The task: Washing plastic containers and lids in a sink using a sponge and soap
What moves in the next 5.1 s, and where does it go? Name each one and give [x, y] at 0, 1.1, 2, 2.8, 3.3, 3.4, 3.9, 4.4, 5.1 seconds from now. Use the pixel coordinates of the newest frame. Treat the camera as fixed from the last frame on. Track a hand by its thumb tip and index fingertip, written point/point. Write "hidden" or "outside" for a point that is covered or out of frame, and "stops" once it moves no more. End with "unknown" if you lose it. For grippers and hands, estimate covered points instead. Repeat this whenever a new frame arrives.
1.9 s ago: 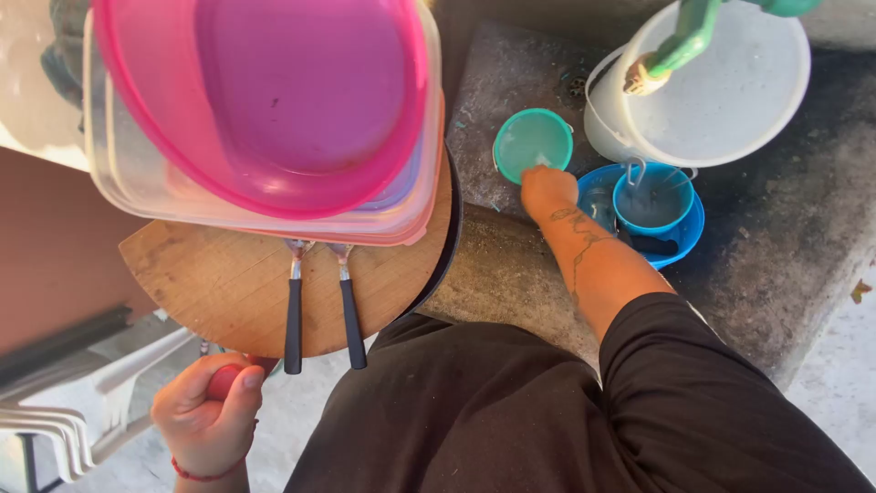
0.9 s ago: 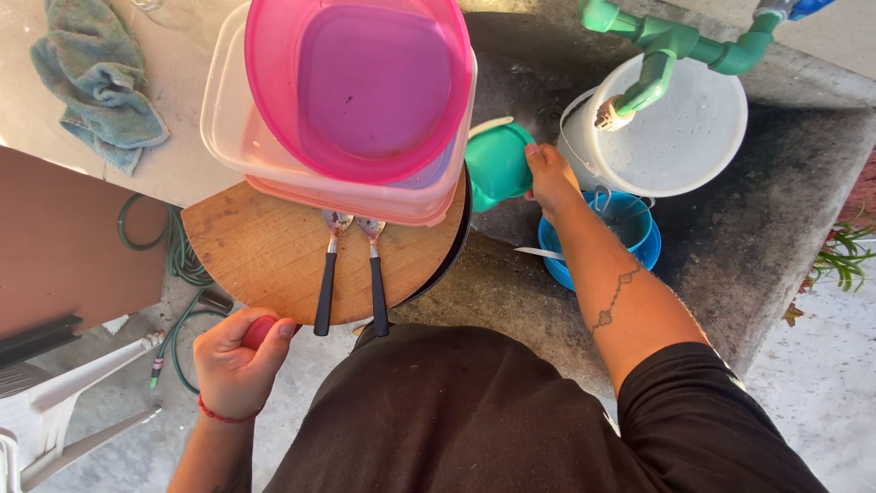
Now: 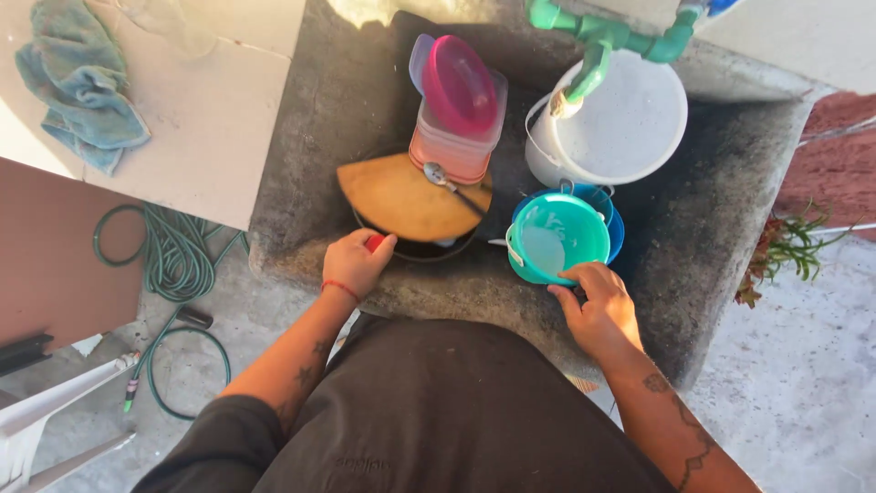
small teal bucket: [558, 238] [484, 253] [283, 271] [231, 262] [264, 241] [279, 242] [219, 290] [150, 248] outside
red-handled pan stacked with plastic containers and board: [435, 164] [458, 134] [458, 134] [458, 134] [458, 134] [458, 134] [458, 134] [458, 134] hidden
left hand: [394, 240]/[382, 246] [436, 273]/[433, 249] [261, 303]/[259, 287] [201, 295]/[206, 280] [228, 280]/[236, 270] [243, 279]/[253, 275] [185, 341]/[198, 331] [208, 427]/[210, 423] [259, 477]/[265, 475]
right hand: [549, 289]/[561, 277] [497, 317]/[497, 307] [259, 295]/[263, 289] [240, 283]/[252, 284] [375, 260]/[384, 237] [360, 278]/[348, 230] [291, 293]/[267, 279] [194, 257]/[163, 243] outside

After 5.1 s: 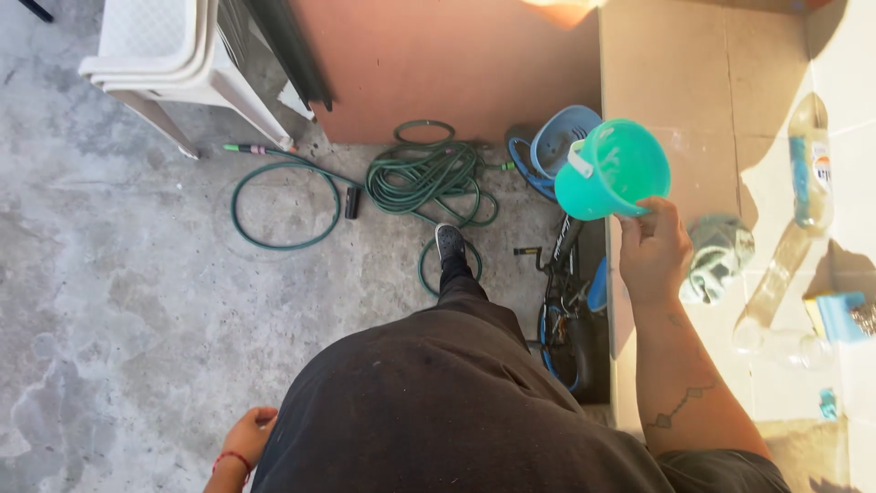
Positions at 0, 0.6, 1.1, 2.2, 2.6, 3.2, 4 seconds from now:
small teal bucket: [613, 170] outside outside outside outside outside outside
left hand: [281, 417]/[276, 415] [333, 277]/[326, 259] [337, 275]/[336, 266] unknown
right hand: [628, 218]/[642, 206] outside [693, 2]/outside outside outside outside outside

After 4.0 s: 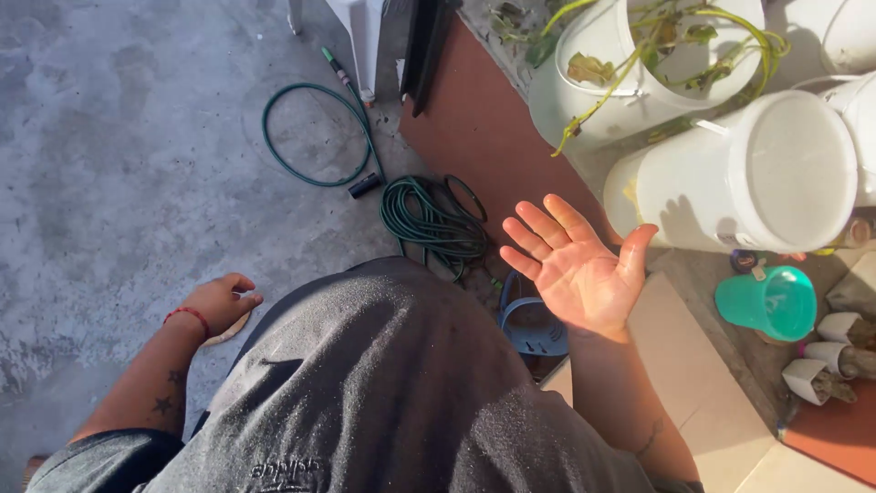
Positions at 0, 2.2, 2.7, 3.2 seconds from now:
stained half-round wooden board: [230, 329] [230, 329] [223, 327] [166, 367]
right hand: [650, 229]/[553, 196] [178, 340]/[168, 338] [190, 339]/[179, 335] [130, 378]/[132, 375]

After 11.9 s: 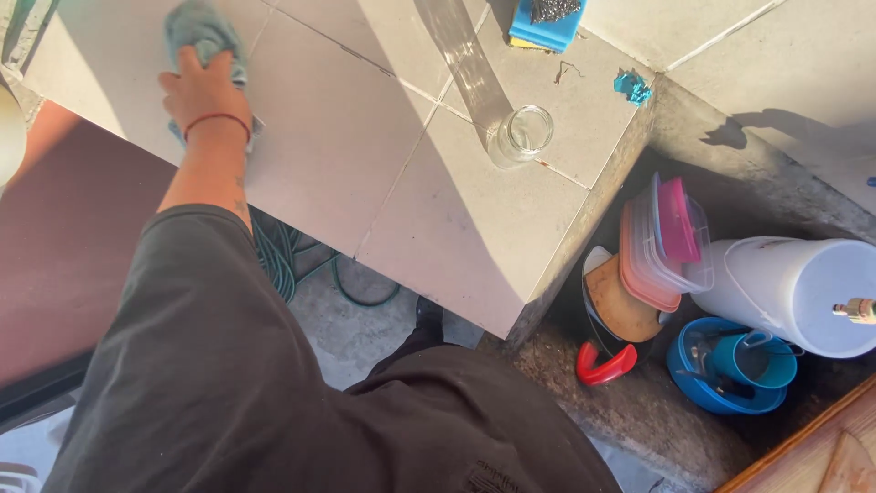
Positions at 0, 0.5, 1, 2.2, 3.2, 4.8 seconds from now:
blue-grey cloth: [205, 55] [309, 44] [250, 139] [513, 240] [562, 397] outside
clear glass jar: [521, 134] [521, 134] [521, 134] [549, 167] [742, 372] hidden
left hand: [222, 88]/[231, 61] [308, 75]/[330, 45] [290, 166]/[285, 138] [539, 183]/[530, 169] [596, 395]/[578, 394] outside

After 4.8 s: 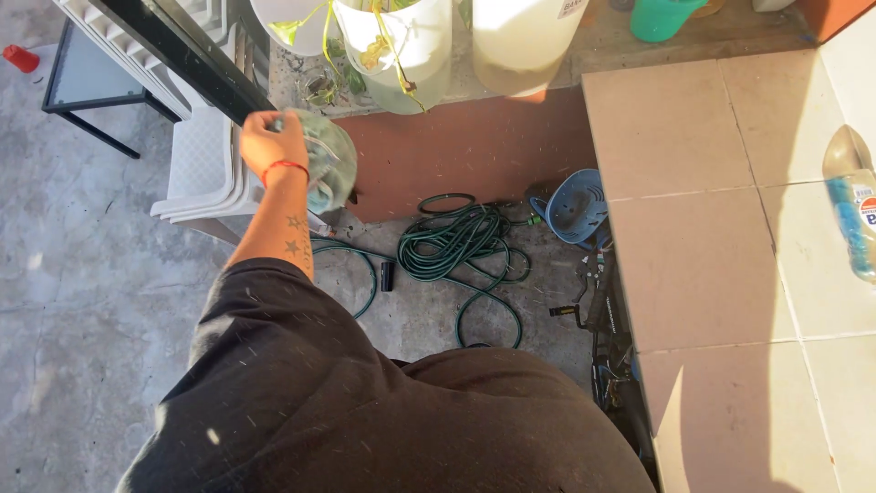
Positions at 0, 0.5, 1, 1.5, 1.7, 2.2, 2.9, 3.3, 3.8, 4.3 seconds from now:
left hand: [291, 116]/[285, 121] outside [565, 223]/[579, 220] [603, 414]/[613, 404] [641, 489]/[640, 480] outside outside outside outside outside

